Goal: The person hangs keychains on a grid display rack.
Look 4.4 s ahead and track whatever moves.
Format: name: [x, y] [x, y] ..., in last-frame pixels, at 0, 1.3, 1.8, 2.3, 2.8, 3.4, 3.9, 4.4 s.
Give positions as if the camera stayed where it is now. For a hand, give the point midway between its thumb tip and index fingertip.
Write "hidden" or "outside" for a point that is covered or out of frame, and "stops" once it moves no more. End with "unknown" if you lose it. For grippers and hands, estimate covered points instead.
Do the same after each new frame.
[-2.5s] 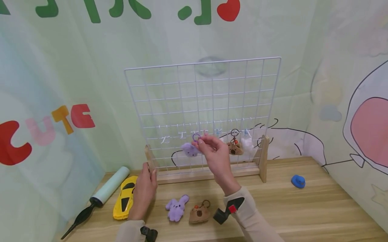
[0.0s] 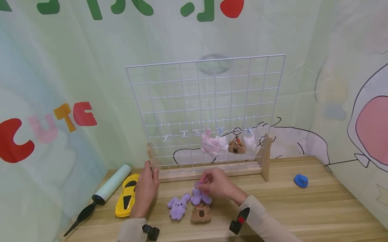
purple plush keychain: [201, 196] [199, 156] [195, 154] [198, 153] [195, 148] stops
left hand: [149, 165] [149, 164] [149, 165] [149, 165] [149, 164] [149, 164] [147, 163] [190, 193]
right hand: [192, 185] [194, 139] [192, 139] [194, 136] [200, 142] [256, 152] [257, 158] [257, 159]

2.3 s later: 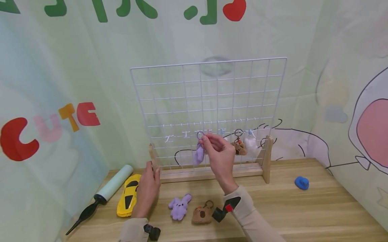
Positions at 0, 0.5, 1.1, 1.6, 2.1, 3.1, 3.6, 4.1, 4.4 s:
brown capybara plush keychain: [202, 215] [202, 215] [202, 215] [202, 215] [202, 215] [202, 215] [202, 215] [208, 222] [206, 224]
left hand: [151, 165] [150, 165] [150, 164] [148, 163] [192, 193] [201, 205] [200, 206] [201, 207] [200, 200]
right hand: [196, 137] [202, 143] [258, 154] [258, 159] stops

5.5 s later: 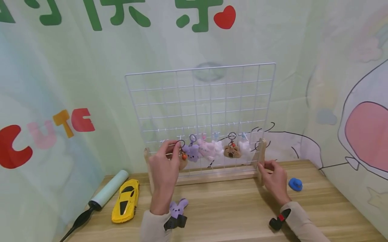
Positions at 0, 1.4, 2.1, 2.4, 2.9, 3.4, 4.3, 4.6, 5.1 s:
purple bunny plush keychain: [177, 210] [177, 210] [177, 210] [177, 214] [176, 219] [175, 220] [170, 171] [164, 161] [162, 160]
left hand: [173, 143] [164, 139] [173, 186] [175, 198] [177, 203] [174, 201] [157, 158] [154, 153] [153, 150]

